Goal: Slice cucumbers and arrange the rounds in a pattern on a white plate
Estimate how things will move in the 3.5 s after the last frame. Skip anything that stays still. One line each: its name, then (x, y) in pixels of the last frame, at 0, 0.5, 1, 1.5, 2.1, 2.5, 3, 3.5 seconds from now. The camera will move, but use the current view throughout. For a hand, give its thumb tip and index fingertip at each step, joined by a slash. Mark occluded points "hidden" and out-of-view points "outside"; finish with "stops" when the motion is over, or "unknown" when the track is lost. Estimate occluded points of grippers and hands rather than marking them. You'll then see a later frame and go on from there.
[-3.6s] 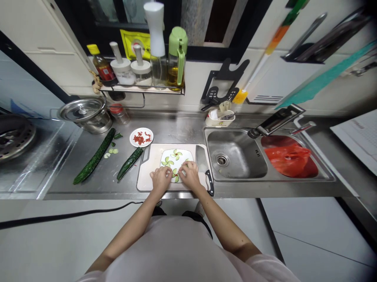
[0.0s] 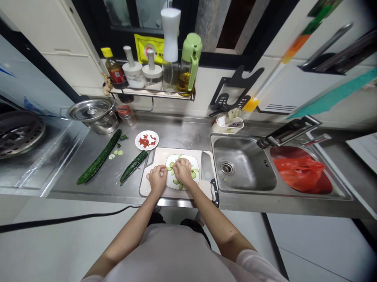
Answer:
left hand: (166, 169)/(166, 168) (168, 167)/(168, 166) (169, 166)/(168, 165) (169, 166)/(168, 165) (169, 166)/(168, 164) (169, 166)/(168, 165) (166, 166)/(166, 166) (166, 177)/(164, 173)
right hand: (175, 166)/(174, 168) (174, 167)/(173, 168) (175, 166)/(174, 166) (174, 166)/(173, 166) (174, 165)/(174, 166) (173, 166)/(173, 166) (193, 163)/(191, 162) (197, 182)/(198, 178)

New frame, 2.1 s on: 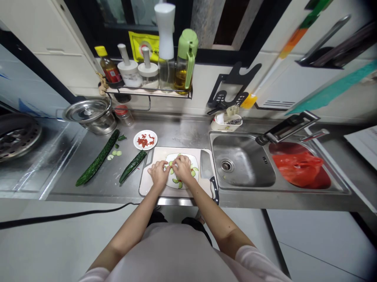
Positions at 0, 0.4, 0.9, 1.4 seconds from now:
left hand: (168, 165)/(167, 164) (169, 166)/(167, 164) (165, 165)/(165, 165) (165, 176)/(163, 172)
right hand: (173, 164)/(173, 165) (172, 165)/(172, 166) (192, 162)/(190, 160) (197, 180)/(198, 176)

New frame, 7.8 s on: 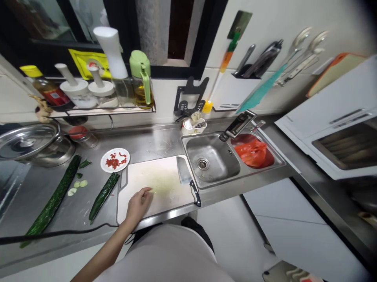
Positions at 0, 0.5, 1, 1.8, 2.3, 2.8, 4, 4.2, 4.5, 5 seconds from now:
empty white square plate: hidden hidden hidden (178, 165) (161, 154) (157, 150) (160, 148) stops
left hand: (150, 194)/(151, 190) (151, 196)/(150, 191) (156, 195)/(155, 191) (170, 175)/(167, 172) (153, 164)/(151, 161) (148, 159)/(147, 158) (151, 157)/(151, 156) (152, 157)/(150, 156) (151, 156)/(147, 152) (125, 171)/(122, 167)

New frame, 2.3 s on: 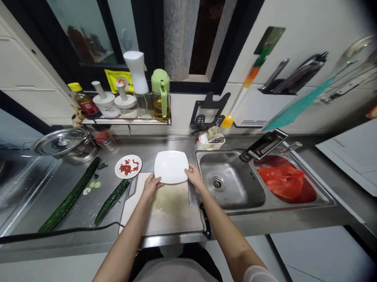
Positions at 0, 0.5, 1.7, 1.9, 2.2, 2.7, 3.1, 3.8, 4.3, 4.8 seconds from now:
empty white square plate: (171, 167) (168, 162) stops
shorter cut cucumber: (112, 201) (112, 201) (112, 201) (112, 201) (112, 201) (112, 201) (113, 197) (123, 197) (144, 200) (146, 203)
black-handled kitchen knife: (200, 204) (200, 204) (200, 204) (200, 204) (200, 204) (200, 204) (200, 204) (198, 202) (201, 204) (190, 202)
left hand: (162, 176)/(160, 173) (158, 170)/(157, 169) (161, 168)/(161, 167) (162, 168)/(161, 167) (162, 167)/(158, 163) (133, 180)/(132, 175) (121, 194)/(114, 186) (126, 193)/(128, 184) (151, 202)/(153, 190) (151, 205)/(155, 193)
right hand: (185, 169)/(185, 166) (181, 163)/(181, 161) (183, 162)/(185, 159) (183, 161)/(185, 159) (183, 162)/(186, 159) (202, 181)/(203, 177) (201, 199)/(204, 197) (200, 205)/(202, 196) (200, 207)/(201, 204) unknown

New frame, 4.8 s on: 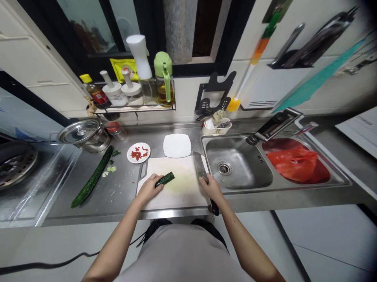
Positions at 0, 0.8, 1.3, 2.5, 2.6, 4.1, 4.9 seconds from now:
black-handled kitchen knife: (197, 180) (180, 178) (178, 179) (178, 181) (178, 181) (177, 179) (180, 184)
left hand: (161, 185)/(165, 175) (168, 181)/(172, 174) stops

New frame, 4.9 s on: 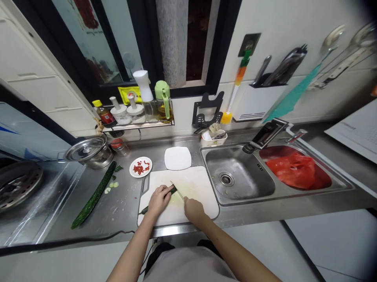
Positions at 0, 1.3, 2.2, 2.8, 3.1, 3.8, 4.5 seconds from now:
black-handled kitchen knife: (182, 197) (186, 191) (192, 194) (192, 193) (198, 190) (197, 190) (196, 193)
round cucumber slice: hidden hidden hidden hidden (162, 182) (153, 176) (153, 175)
left hand: (169, 193)/(174, 186) (169, 189)/(168, 180) (181, 197)/(183, 193) (182, 196)/(184, 194) (161, 181)/(162, 179) (152, 175)/(151, 173) (163, 181)/(164, 179)
right hand: (188, 204)/(185, 202) (191, 195)/(190, 195) (193, 200)/(192, 189) (195, 200)/(194, 188) (201, 196)/(200, 187) (199, 194)/(200, 188) (197, 195)/(196, 193)

